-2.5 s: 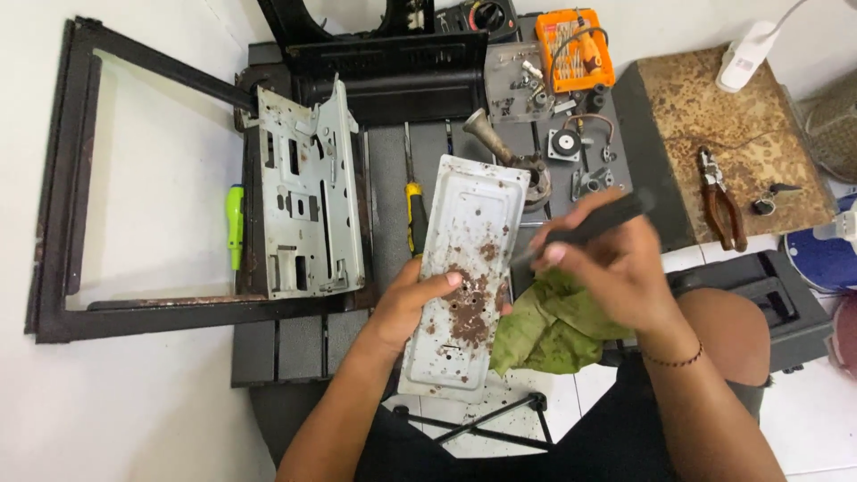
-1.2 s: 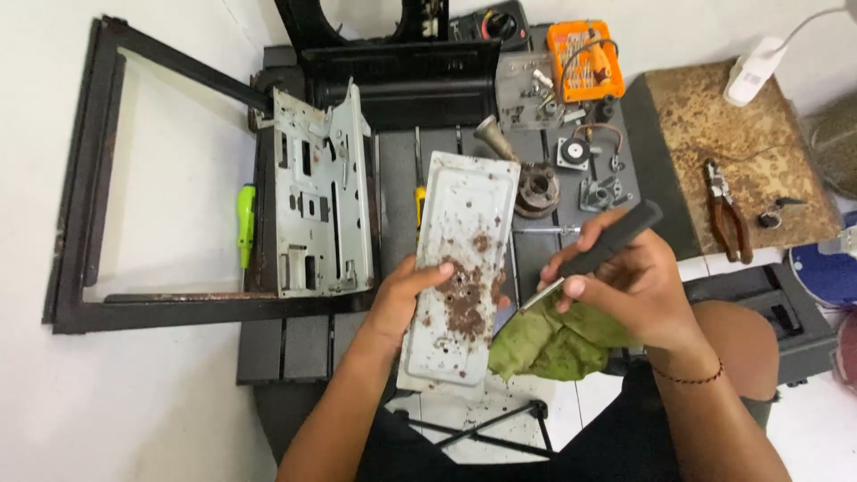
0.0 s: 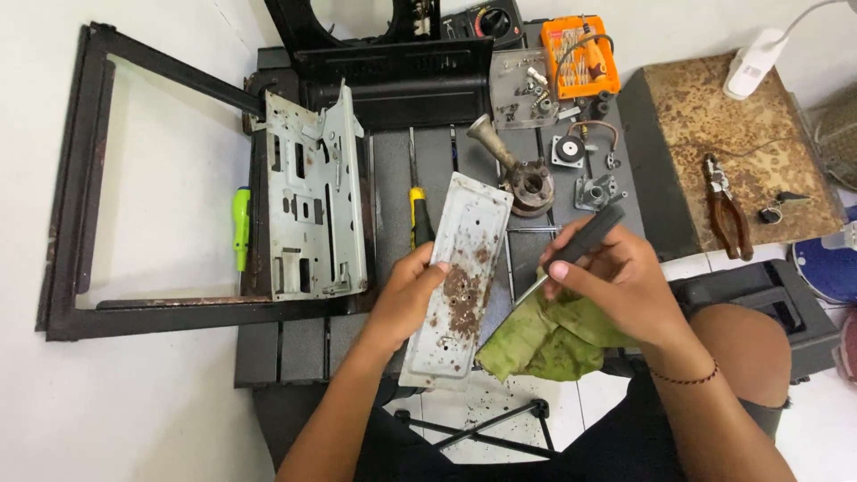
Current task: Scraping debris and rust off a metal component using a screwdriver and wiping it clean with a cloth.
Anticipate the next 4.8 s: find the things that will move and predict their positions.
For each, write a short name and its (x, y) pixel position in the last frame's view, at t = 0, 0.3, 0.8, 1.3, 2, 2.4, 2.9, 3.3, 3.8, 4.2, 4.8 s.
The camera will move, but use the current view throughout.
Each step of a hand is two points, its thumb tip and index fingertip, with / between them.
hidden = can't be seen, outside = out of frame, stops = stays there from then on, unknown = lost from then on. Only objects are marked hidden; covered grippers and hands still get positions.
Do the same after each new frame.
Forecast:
rusty white metal plate: (458, 280) (453, 281) (442, 268) (447, 271) (466, 278) (457, 263) (452, 265) (486, 292) (496, 282) (494, 301) (487, 307)
black-handled screwdriver: (569, 253) (570, 264) (555, 332) (553, 269) (581, 241) (604, 234) (615, 222) (552, 260) (508, 301) (571, 258) (640, 218)
left hand: (446, 266)/(465, 249) (441, 277)/(462, 255) (424, 254)/(435, 229) (429, 256)/(442, 228) (413, 245)/(443, 235) (403, 250)/(452, 238) (399, 259)/(479, 236) (467, 272)/(516, 277) (471, 271)/(473, 322) (477, 275)/(532, 288) (446, 266)/(527, 275)
right hand: (556, 268)/(555, 247) (556, 289)/(553, 268) (530, 354)/(520, 345) (542, 289)/(529, 260) (566, 253)/(571, 218) (602, 236)/(595, 210) (610, 234)/(602, 211) (528, 289)/(537, 262) (482, 331)/(486, 307) (528, 271)/(551, 250) (610, 224)/(627, 208)

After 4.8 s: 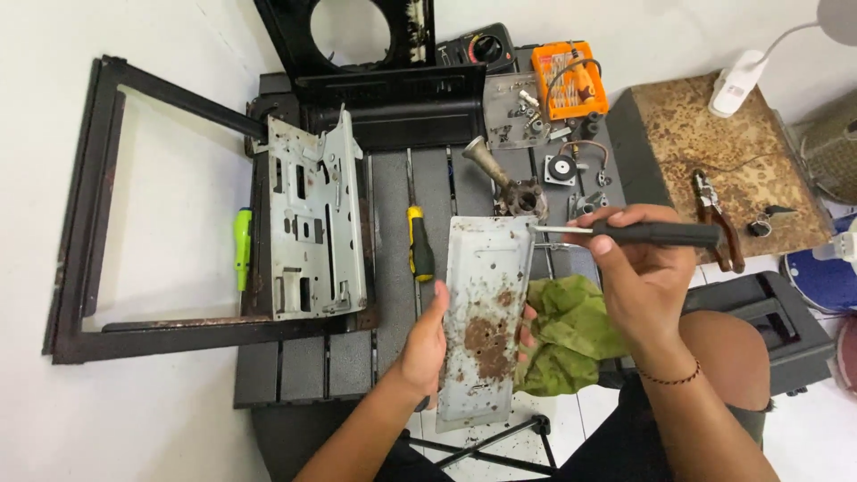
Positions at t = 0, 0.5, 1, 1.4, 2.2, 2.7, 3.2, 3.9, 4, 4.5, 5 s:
black-handled screwdriver: (627, 233) (620, 231) (625, 230) (631, 235) (636, 237) (627, 245) (629, 237) (624, 236) (638, 233) (623, 254) (557, 268)
left hand: (442, 282)/(521, 289) (457, 294)/(532, 298) (452, 292)/(528, 294) (452, 293)/(531, 300) (445, 289)/(533, 306) (445, 290)/(538, 314) (446, 292)/(539, 316) (447, 289)/(538, 308) (440, 289)/(540, 318) (434, 274)/(523, 281) (436, 272)/(501, 264)
right hand: (599, 239)/(615, 224) (598, 241)/(609, 225) (605, 238)/(612, 222) (604, 243)/(619, 228) (604, 240)/(620, 229) (595, 248)/(613, 236) (600, 241)/(617, 230) (594, 240)/(610, 228) (608, 235)/(625, 224) (592, 266)/(611, 235) (517, 277)/(547, 257)

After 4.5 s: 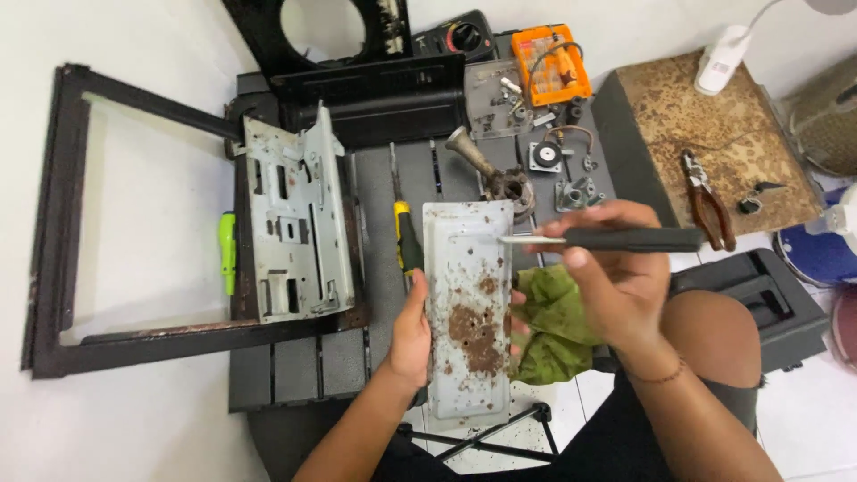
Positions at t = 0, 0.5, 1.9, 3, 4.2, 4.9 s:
black-handled screwdriver: (603, 240) (541, 257) (533, 269) (524, 274) (510, 282) (509, 281)
left hand: (418, 270)/(508, 272) (420, 268)/(487, 256) (422, 272)/(434, 264) (422, 270)/(439, 264) (418, 278)/(444, 270) (420, 274)/(450, 263)
right hand: (573, 253)/(590, 222) (501, 268)/(530, 247) (484, 283)/(508, 268) (479, 283)/(501, 270) (474, 299)/(487, 283) (473, 294)/(485, 281)

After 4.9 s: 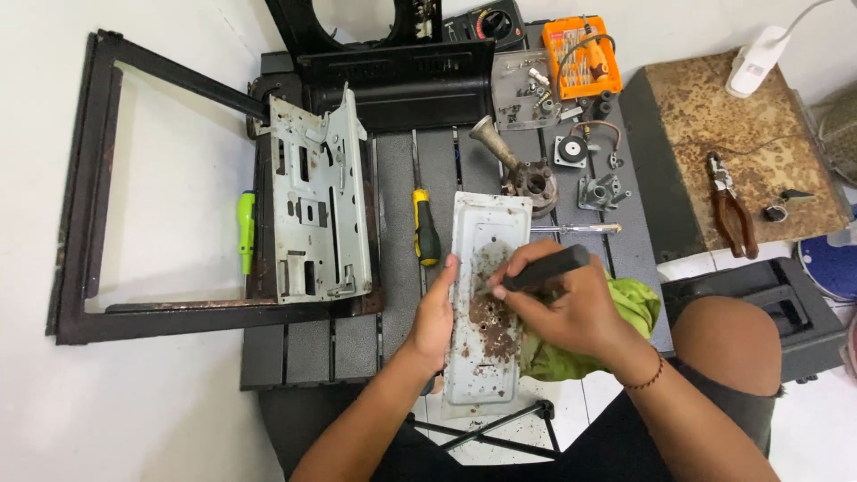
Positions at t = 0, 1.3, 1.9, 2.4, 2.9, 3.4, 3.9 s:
rusty white metal plate: (486, 304) (481, 300) (478, 298) (480, 299) (476, 299) (477, 298) (467, 289)
black-handled screwdriver: (530, 274) (522, 291) (518, 291) (515, 290) (511, 284) (509, 280) (514, 273)
left hand: (435, 264)/(465, 255) (438, 252)/(482, 253) (447, 244)/(474, 248) (447, 242)/(447, 253) (437, 245)/(488, 250) (434, 241)/(490, 251) (419, 241)/(480, 244)
right hand: (493, 286)/(506, 273) (484, 294)/(492, 291) (483, 291)/(489, 285) (485, 307)/(490, 294) (478, 304)/(486, 291) (479, 306)/(487, 283) (479, 293)/(492, 277)

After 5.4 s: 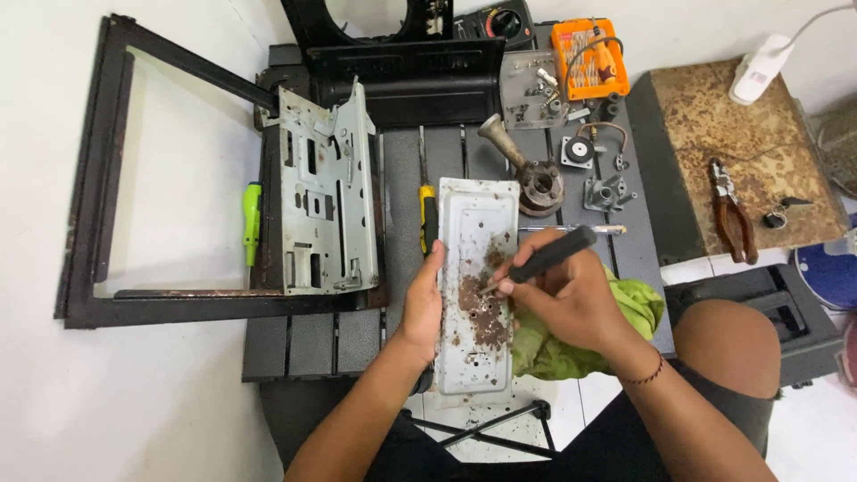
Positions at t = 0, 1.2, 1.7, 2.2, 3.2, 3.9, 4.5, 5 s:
left hand: (436, 244)/(464, 244) (463, 228)/(464, 237) (446, 243)/(483, 248) (447, 248)/(497, 250) (457, 244)/(483, 244) (443, 247)/(482, 244) (464, 230)/(488, 240) (461, 231)/(475, 232)

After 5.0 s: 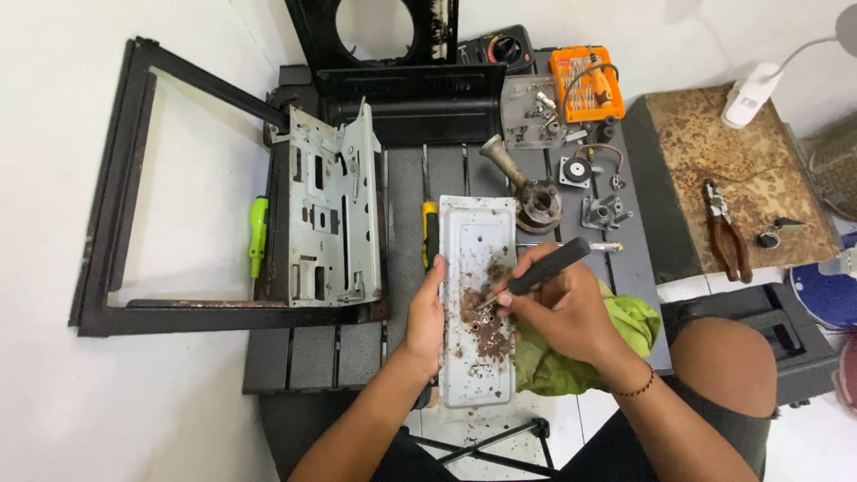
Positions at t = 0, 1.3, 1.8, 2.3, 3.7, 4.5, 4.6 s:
rusty white metal plate: (478, 307) (465, 292) (437, 279) (442, 284) (430, 289) (410, 278) (416, 268)
black-handled screwdriver: (533, 276) (556, 278) (529, 299) (562, 256) hidden (466, 236) (466, 236)
green cloth: (583, 345) (583, 345) (583, 345) (583, 345) (583, 345) (608, 381) (560, 337)
left hand: (463, 242)/(476, 244) (432, 255)/(468, 246) (404, 233)/(463, 224) (413, 236)/(474, 233) (386, 250)/(460, 229) (353, 259)/(437, 223) (359, 256)/(384, 234)
right hand: (499, 295)/(514, 275) (522, 309)/(537, 274) (533, 321)/(509, 300) (538, 280)/(547, 252) (473, 245)/(474, 240) (620, 387)/(647, 330) (579, 373)/(588, 307)

